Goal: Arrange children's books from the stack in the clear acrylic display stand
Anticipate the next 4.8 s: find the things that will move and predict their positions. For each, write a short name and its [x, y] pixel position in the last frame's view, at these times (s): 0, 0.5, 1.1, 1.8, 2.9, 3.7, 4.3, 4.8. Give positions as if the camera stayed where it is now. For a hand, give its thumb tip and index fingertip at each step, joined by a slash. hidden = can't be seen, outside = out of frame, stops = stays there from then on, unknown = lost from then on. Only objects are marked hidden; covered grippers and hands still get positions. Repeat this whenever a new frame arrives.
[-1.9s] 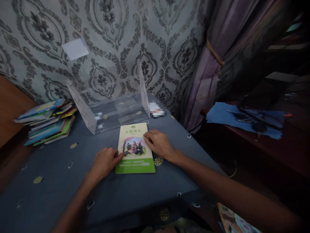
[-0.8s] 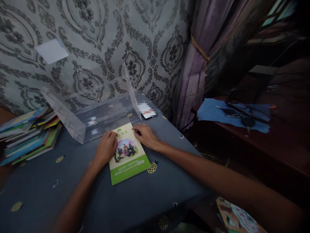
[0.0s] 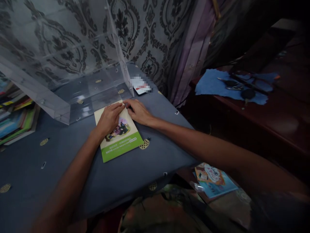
cream and green children's book: [118, 130] [117, 128] [117, 128] [116, 128] [118, 130] [104, 140] stops
left hand: [120, 112]/[126, 107] [133, 144]/[140, 137] [139, 146]/[140, 137] [136, 145]/[139, 138] [131, 138]/[135, 131] [124, 145]/[124, 146] [124, 126]/[119, 127] [118, 128]/[112, 124]
right hand: [129, 109]/[121, 104] [129, 109]/[122, 107] [127, 111]/[120, 109] [129, 116]/[120, 114] [124, 106]/[118, 106] [124, 105]/[117, 104] [124, 104]/[118, 103] [123, 110]/[118, 110]

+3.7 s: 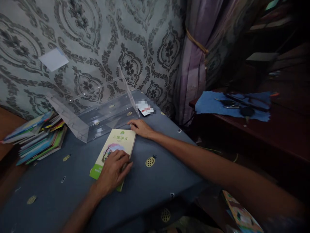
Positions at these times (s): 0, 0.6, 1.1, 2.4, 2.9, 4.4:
cream and green children's book: [114, 156] [114, 156] [115, 156] [123, 150] [122, 153] [116, 148]
left hand: [131, 161]/[131, 163] [131, 144]/[128, 145] [126, 146]/[121, 142] [122, 167]/[125, 157] [110, 161]/[107, 158] [134, 145]/[132, 142]
right hand: [132, 126]/[126, 125] [132, 124]/[127, 124] [130, 130]/[127, 130] [130, 117]/[130, 123] [132, 129]/[130, 132] [136, 124]/[132, 127]

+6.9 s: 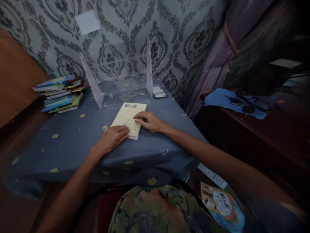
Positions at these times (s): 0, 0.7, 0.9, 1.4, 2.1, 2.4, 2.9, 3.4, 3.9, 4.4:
cream and green children's book: [129, 120] [130, 121] [130, 121] [130, 121] [133, 121] [133, 120] [133, 120] [134, 121] [138, 121] [138, 118]
left hand: [129, 136]/[131, 131] [122, 126]/[124, 124] [119, 122]/[121, 120] [118, 123]/[121, 119] [118, 124]/[123, 123] [117, 127]/[124, 122] [116, 127]/[124, 123] [117, 125]/[123, 119] [118, 124]/[123, 118] [127, 121]/[130, 111]
right hand: [136, 120]/[133, 119] [135, 122]/[133, 122] [136, 121]/[134, 121] [142, 114]/[139, 115] [144, 114]/[141, 113] [144, 112]/[141, 112] [143, 112]/[140, 113] [144, 115]/[141, 114] [145, 116]/[141, 115] [145, 115]/[141, 112]

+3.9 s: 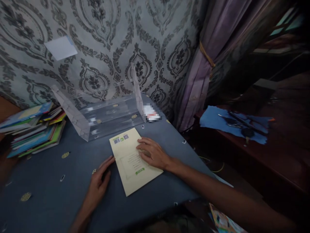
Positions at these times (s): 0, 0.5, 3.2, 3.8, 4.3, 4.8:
cream and green children's book: [133, 161] [132, 158] [116, 120] stops
left hand: [109, 170]/[114, 159] [119, 163]/[121, 152] [101, 126]/[109, 126] stops
right hand: [140, 153]/[136, 150] [140, 152]/[135, 147] [130, 125]/[127, 127] stops

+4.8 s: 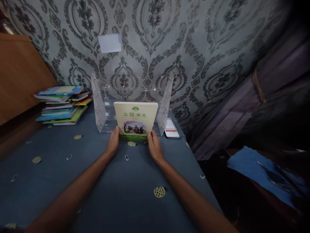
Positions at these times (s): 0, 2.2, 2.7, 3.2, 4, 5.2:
cream and green children's book: [135, 122] [137, 123] [137, 123] [136, 123] [134, 122] [141, 118]
right hand: [148, 132]/[144, 132] [146, 133]/[143, 129] [145, 133]/[144, 131] [146, 132]/[142, 130] [155, 112]/[148, 119] [153, 102]/[152, 108]

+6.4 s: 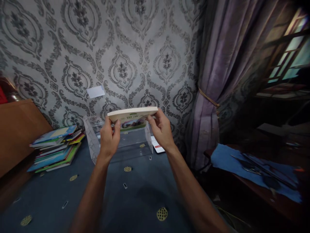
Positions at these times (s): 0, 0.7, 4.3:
cream and green children's book: [133, 120] [131, 96] [129, 98]
left hand: [119, 120]/[118, 117] [119, 95]/[116, 91] [120, 101]/[119, 103]
right hand: [148, 116]/[145, 109] [146, 90]/[141, 85] [141, 100]/[139, 101]

